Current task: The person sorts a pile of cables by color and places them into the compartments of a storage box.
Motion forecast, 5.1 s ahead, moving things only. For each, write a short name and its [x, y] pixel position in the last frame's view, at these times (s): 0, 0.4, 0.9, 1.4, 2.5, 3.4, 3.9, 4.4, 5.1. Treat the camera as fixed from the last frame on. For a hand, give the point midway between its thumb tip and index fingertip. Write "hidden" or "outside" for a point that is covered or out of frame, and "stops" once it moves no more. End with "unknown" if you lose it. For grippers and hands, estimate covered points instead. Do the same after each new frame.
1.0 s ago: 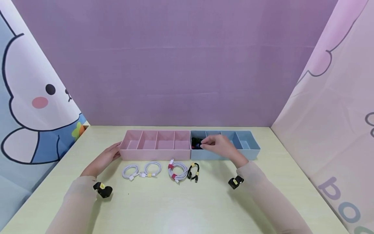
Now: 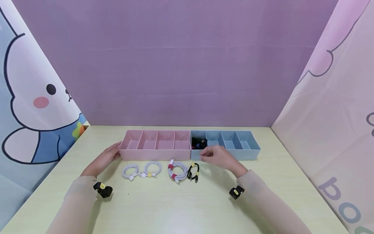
black cable with yellow ties: [193, 172] [193, 172] [193, 172] [193, 172] [195, 169] [196, 164] [198, 156] [198, 150] [200, 142]
right hand: [199, 158] [198, 163] [196, 166] [195, 169] [195, 165] [196, 158] [197, 151] [198, 146] [198, 139]

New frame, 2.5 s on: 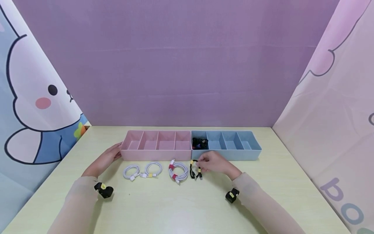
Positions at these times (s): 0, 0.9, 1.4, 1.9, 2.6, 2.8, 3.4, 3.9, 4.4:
black cable with yellow ties: [196, 170] [197, 164] [198, 157] [198, 150] [200, 142] [200, 141] [200, 139] [200, 138] [198, 143]
right hand: [196, 165] [197, 158] [198, 151] [198, 146] [199, 139] [199, 138] [199, 135] stops

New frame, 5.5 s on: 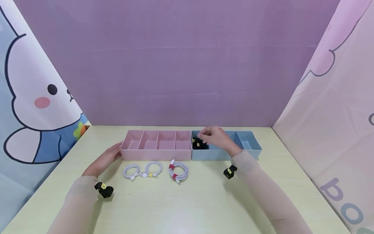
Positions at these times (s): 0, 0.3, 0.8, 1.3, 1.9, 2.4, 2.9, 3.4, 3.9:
right hand: [197, 136] [195, 140] [192, 144] [189, 152] [185, 160] [183, 165] [182, 165] [179, 167] [178, 169]

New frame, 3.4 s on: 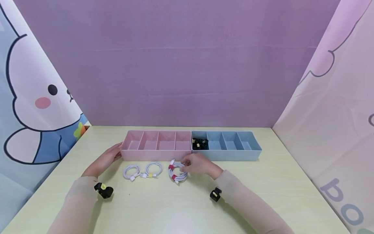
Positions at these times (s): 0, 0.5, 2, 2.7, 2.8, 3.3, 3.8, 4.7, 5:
white cable with red ties: [178, 172] [177, 174] [177, 174] [178, 162] [179, 160] [181, 152] [182, 146] [184, 139] [184, 138]
right hand: [179, 168] [179, 170] [180, 167] [181, 156] [182, 154] [184, 146] [186, 140] [189, 134] [188, 133]

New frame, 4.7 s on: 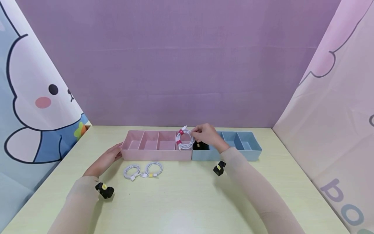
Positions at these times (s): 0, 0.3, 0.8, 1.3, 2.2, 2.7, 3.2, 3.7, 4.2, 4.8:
right hand: [189, 134] [189, 134] [189, 133] [188, 132] [179, 139] [176, 144] [170, 151] [164, 158] [159, 163] [156, 166]

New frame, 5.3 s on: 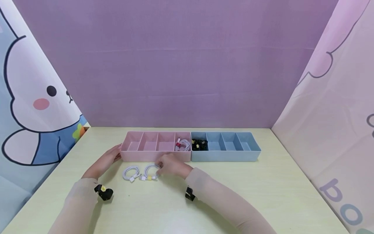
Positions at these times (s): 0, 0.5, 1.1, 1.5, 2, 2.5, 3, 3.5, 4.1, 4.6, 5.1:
white cable with yellow tie: [152, 173] [152, 177] [155, 182] [153, 180] [153, 180] [153, 179] [154, 178] [156, 171] [158, 164] [164, 156] [169, 149]
right hand: [155, 171] [155, 174] [158, 176] [156, 174] [155, 173] [156, 172] [156, 170] [159, 164] [163, 158] [169, 150] [174, 145]

